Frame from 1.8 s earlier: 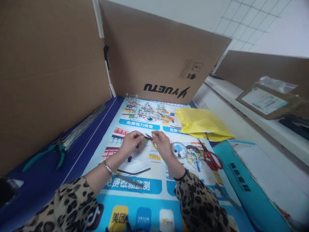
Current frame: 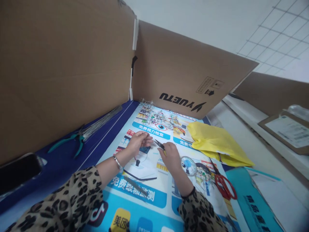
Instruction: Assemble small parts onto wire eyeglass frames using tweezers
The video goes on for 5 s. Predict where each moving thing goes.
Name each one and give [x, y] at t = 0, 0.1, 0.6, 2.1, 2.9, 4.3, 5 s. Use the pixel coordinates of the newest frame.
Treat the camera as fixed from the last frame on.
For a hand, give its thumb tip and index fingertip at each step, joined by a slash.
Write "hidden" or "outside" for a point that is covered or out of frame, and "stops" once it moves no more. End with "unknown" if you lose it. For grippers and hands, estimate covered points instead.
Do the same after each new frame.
thin wire eyeglass frame: [147, 143] [147, 143] [148, 148] [147, 150] [146, 150] [147, 149] [149, 149]
left hand: [149, 133]/[149, 135] [148, 133]/[148, 136] [150, 136]/[149, 138] [151, 137]/[149, 139] [151, 137]/[149, 140] [152, 136]/[150, 138] [153, 140]/[153, 143]
right hand: [159, 149]/[162, 146] [158, 150]/[161, 147] [159, 150]/[160, 145] [161, 150]/[160, 147] [161, 149]/[160, 146] [160, 150]/[161, 148] [158, 153]/[158, 151]

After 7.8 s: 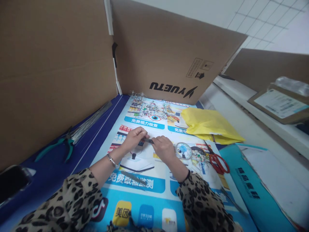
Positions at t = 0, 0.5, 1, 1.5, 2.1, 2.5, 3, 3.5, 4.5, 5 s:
small black pliers with yellow handles: [152, 142] [152, 142] [152, 142] [155, 138] [154, 140] [157, 137] [158, 137] [162, 137] [155, 138] [154, 140]
thin wire eyeglass frame: [144, 142] [144, 142] [145, 142] [144, 139] [142, 139] [129, 128] [121, 130] [126, 131] [136, 145] [137, 145]
left hand: [147, 132]/[147, 135] [147, 133]/[147, 136] [146, 133]/[148, 136] [146, 131]/[147, 133] [145, 132]/[147, 135] [129, 125]/[130, 127] [121, 131]/[120, 132] [126, 129]/[125, 131] [140, 133]/[140, 135] [142, 138]/[143, 139]
right hand: [152, 142]/[153, 142] [151, 143]/[152, 142] [151, 145]/[152, 142] [153, 140]/[153, 138] [153, 141]/[153, 140] [155, 138]/[155, 138] [156, 138]/[156, 138] [162, 139]/[163, 139] [152, 140]/[153, 142] [151, 142]/[152, 145]

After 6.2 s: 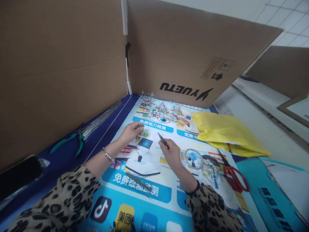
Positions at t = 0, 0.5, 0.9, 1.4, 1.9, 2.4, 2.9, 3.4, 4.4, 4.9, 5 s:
thin wire eyeglass frame: [140, 136] [143, 141] [142, 141] [143, 144] [155, 147] [157, 145] [154, 147] [154, 146] stops
left hand: [143, 128]/[143, 128] [148, 132]/[145, 133] [146, 131]/[146, 132] [148, 131]/[146, 133] [155, 139]/[152, 141] [156, 142]/[155, 141] [154, 142]/[156, 146] [153, 140]/[153, 146] [153, 140]/[154, 142] stops

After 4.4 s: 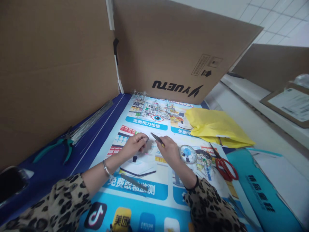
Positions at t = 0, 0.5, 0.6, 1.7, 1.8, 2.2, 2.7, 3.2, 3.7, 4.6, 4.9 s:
left hand: [147, 139]/[148, 141] [149, 140]/[149, 142] [148, 140]/[149, 142] [148, 139]/[149, 142] [148, 139]/[149, 142] [145, 136]/[146, 139] [147, 139]/[148, 141] [152, 145]/[153, 146] [144, 135]/[146, 137] [146, 136]/[148, 136] [148, 138]/[149, 139]

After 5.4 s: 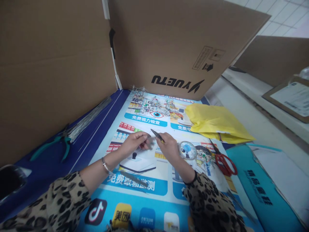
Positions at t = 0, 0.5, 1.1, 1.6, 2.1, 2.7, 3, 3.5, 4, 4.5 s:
left hand: [149, 136]/[150, 137] [147, 135]/[147, 138] [147, 135]/[147, 137] [147, 136]/[146, 139] [147, 137]/[146, 141] [147, 137]/[147, 141] [147, 135]/[147, 139] [148, 137]/[148, 140] [148, 137]/[147, 141] [142, 129]/[142, 132]
right hand: [157, 138]/[156, 136] [158, 137]/[157, 135] [158, 139]/[157, 136] [157, 140]/[156, 137] [157, 141]/[157, 140] [157, 141]/[156, 140] [157, 140]/[156, 138] [159, 140]/[157, 138] [158, 140]/[157, 140] [151, 141]/[155, 140]

